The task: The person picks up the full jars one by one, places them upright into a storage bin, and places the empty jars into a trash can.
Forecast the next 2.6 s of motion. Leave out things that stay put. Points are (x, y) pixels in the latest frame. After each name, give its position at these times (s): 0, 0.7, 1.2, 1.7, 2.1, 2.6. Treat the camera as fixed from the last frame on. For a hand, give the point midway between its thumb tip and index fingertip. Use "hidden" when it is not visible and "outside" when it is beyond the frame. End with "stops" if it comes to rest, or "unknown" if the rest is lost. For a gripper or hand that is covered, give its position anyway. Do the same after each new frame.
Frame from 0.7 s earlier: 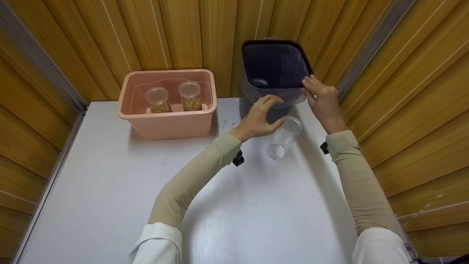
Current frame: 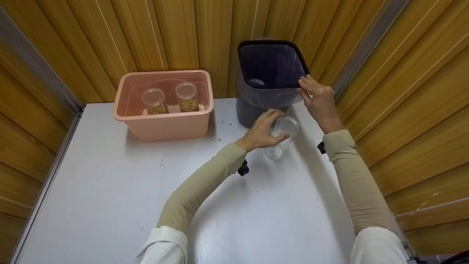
empty clear plastic jar: (280, 138) (281, 138) (284, 136) (287, 120) (291, 108) (298, 88)
left hand: (292, 128) (294, 131) (296, 126) (301, 110) (306, 97) (313, 73)

